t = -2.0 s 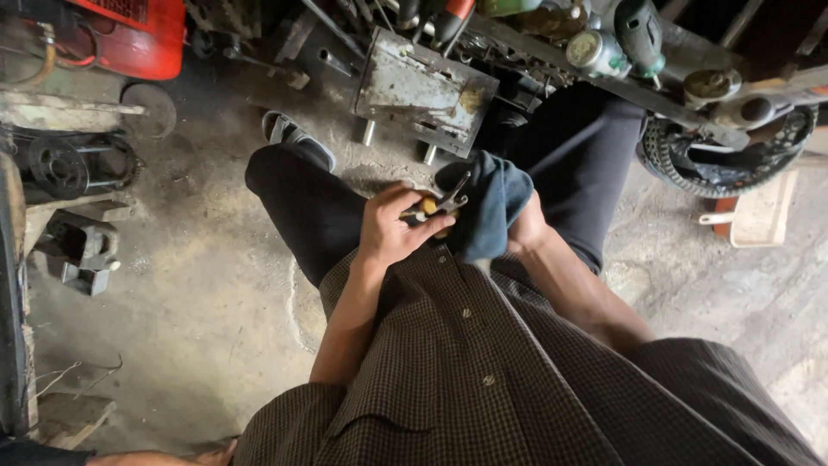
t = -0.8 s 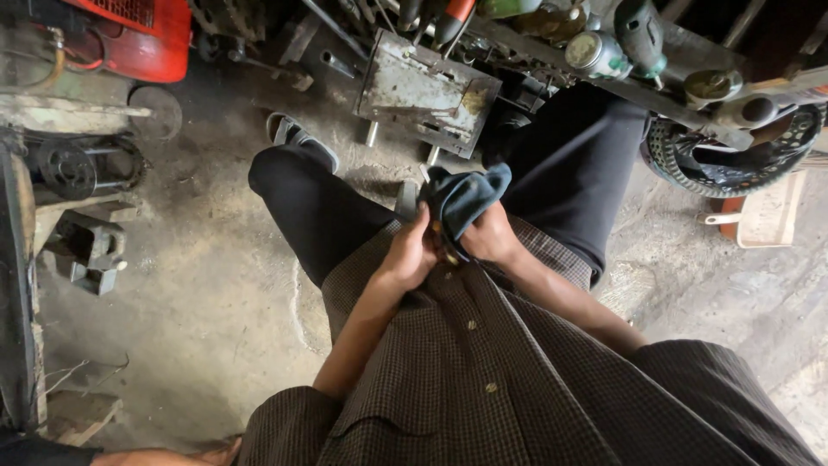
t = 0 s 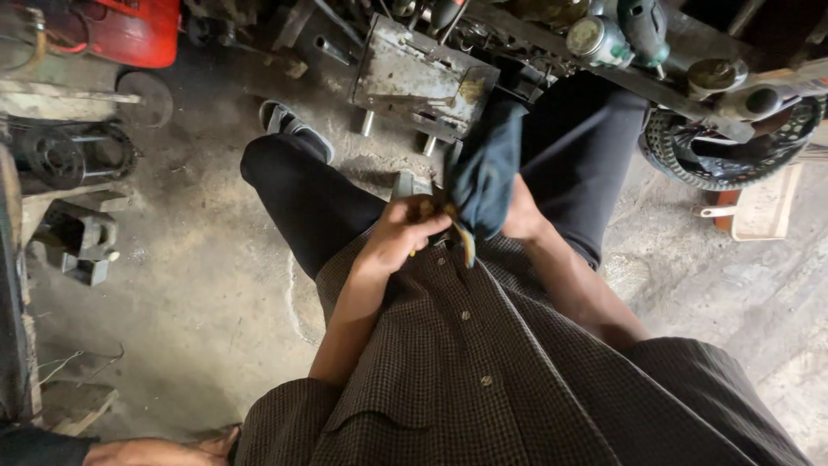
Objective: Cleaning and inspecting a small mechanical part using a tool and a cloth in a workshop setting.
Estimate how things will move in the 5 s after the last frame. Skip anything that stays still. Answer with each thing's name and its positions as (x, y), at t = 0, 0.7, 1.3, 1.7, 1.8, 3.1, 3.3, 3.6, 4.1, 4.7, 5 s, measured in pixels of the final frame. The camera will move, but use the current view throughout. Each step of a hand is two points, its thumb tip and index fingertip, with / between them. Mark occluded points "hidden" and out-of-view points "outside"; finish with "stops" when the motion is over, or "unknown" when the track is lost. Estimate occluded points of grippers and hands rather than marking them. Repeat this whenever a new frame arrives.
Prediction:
yellow-handled long-nose pliers: (446, 220) (433, 200) (421, 175) (407, 168) (406, 165) (411, 157) (409, 158) (420, 154) (409, 142) (411, 155) (409, 146)
dark blue cloth: (486, 175) (457, 157) (446, 134) (448, 126) (446, 151) (459, 129) (439, 144) (458, 129) (424, 156) (440, 161) (434, 153)
left hand: (444, 219)/(444, 217) (439, 198)/(428, 197) (423, 181)/(414, 177) (408, 177)/(400, 157) (408, 180)/(400, 158) (420, 167)/(403, 155) (415, 166)/(400, 155) (418, 160)/(407, 149) (409, 148)/(396, 147) (409, 162)/(397, 158) (407, 156)/(396, 153)
right hand: (477, 190)/(475, 163) (461, 152)/(453, 153) (452, 123)/(448, 129) (445, 166)/(435, 148) (444, 165)/(436, 149) (452, 115)/(426, 121) (466, 104)/(434, 113) (440, 143)/(430, 146) (425, 174)/(416, 162) (445, 125)/(412, 139) (424, 165)/(412, 166)

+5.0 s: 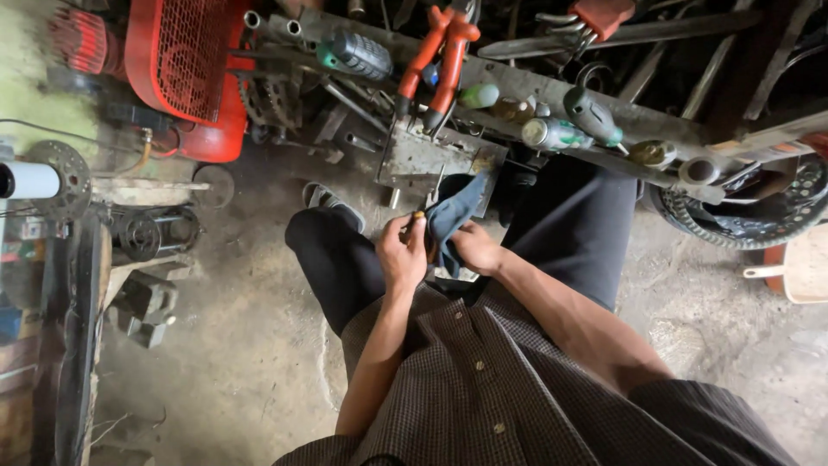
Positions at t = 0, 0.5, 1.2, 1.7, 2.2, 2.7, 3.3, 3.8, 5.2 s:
yellow-handled long-nose pliers: (424, 212) (433, 215) (420, 210) (434, 212) (430, 207) (406, 209) (445, 222) (443, 228) (434, 219)
dark blue cloth: (454, 217) (463, 237) (447, 241) (465, 204) (465, 251) (450, 246) (460, 224) (465, 220) (464, 247)
left hand: (422, 221)/(413, 219) (431, 223)/(429, 219) (414, 214)/(410, 211) (435, 220)/(425, 216) (416, 212)/(418, 210) (402, 215)/(411, 210) (444, 235)/(442, 233) (441, 241)/(448, 252) (419, 230)/(432, 242)
right hand: (445, 228)/(434, 229) (460, 211)/(436, 223) (449, 226)/(435, 226) (457, 217)/(454, 214) (462, 235)/(447, 232) (449, 248)/(443, 249) (459, 235)/(451, 230) (455, 239)/(450, 230) (463, 213)/(437, 230)

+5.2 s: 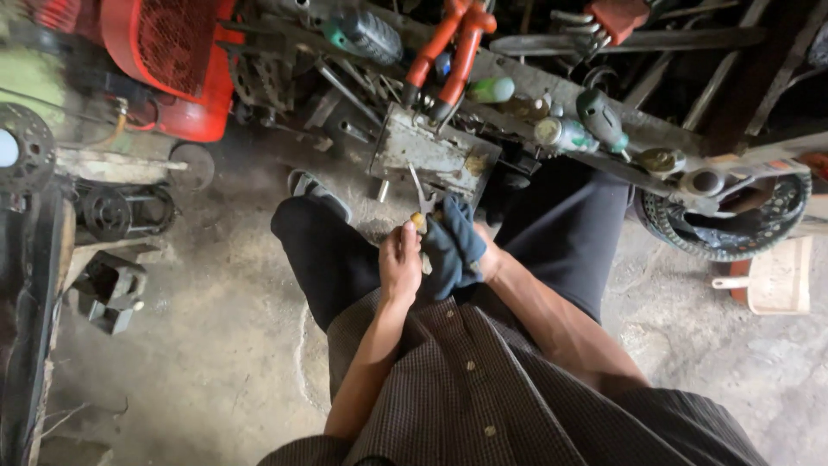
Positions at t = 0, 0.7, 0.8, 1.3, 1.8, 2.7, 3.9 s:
yellow-handled long-nose pliers: (422, 215) (417, 220) (429, 232) (411, 262) (387, 199) (449, 19) (432, 38)
dark blue cloth: (452, 246) (457, 217) (452, 222) (494, 187) (455, 201) (448, 192) (443, 192)
left hand: (407, 227)/(420, 239) (400, 229)/(408, 239) (417, 239)/(418, 250) (402, 257)/(410, 263) (367, 204)/(371, 201) outside (423, 210)/(402, 191)
right hand: (452, 211)/(425, 227) (459, 217)/(449, 219) (442, 229)/(434, 226) (505, 174)/(492, 193) (463, 187)/(460, 208) (442, 186)/(443, 210) (434, 205)/(429, 213)

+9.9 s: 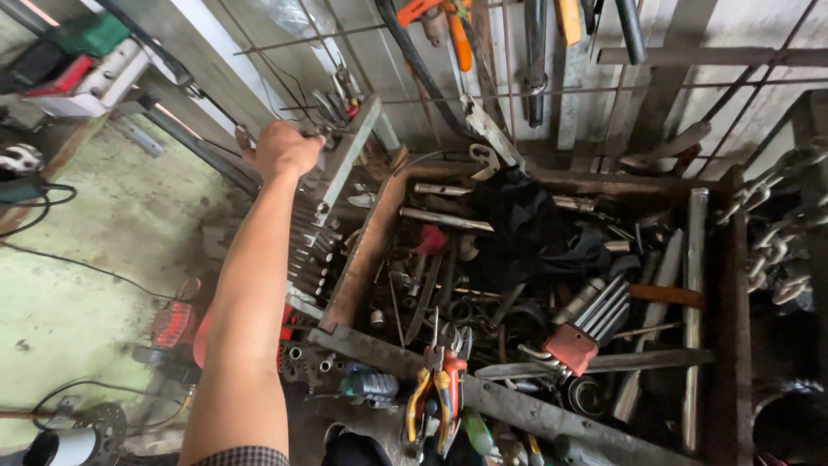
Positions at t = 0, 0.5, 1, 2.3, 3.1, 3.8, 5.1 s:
dark blue cloth: hidden hidden outside outside outside outside (471, 440)
pale green-handled pliers: (323, 135) (304, 115) hidden outside outside outside (444, 452)
left hand: (321, 136)/(304, 158) (276, 85)/(266, 87) unknown

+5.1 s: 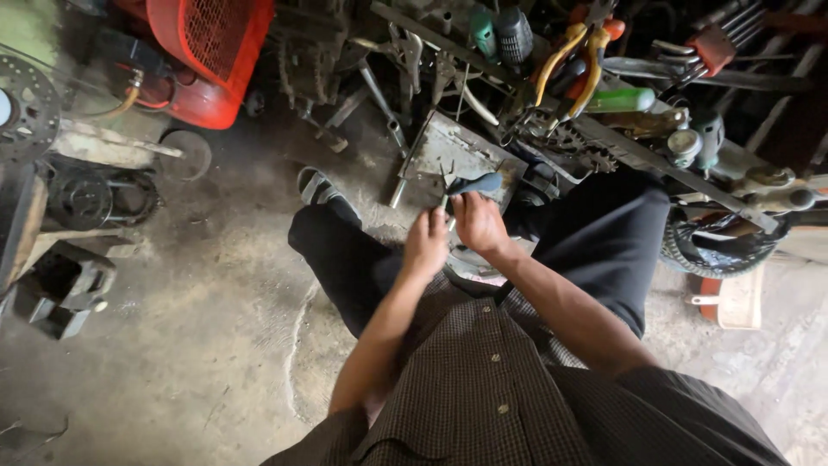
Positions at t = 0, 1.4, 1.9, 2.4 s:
dark blue cloth: (476, 188) (466, 227) (462, 210) (469, 219)
pale green-handled pliers: (446, 197) (438, 178) stops
left hand: (442, 209)/(445, 215) (414, 179)/(424, 185) (419, 185)/(428, 199) (422, 180)/(432, 182)
right hand: (455, 195)/(459, 202) (480, 190)/(460, 200) (482, 185)/(460, 190) (483, 199)/(462, 200)

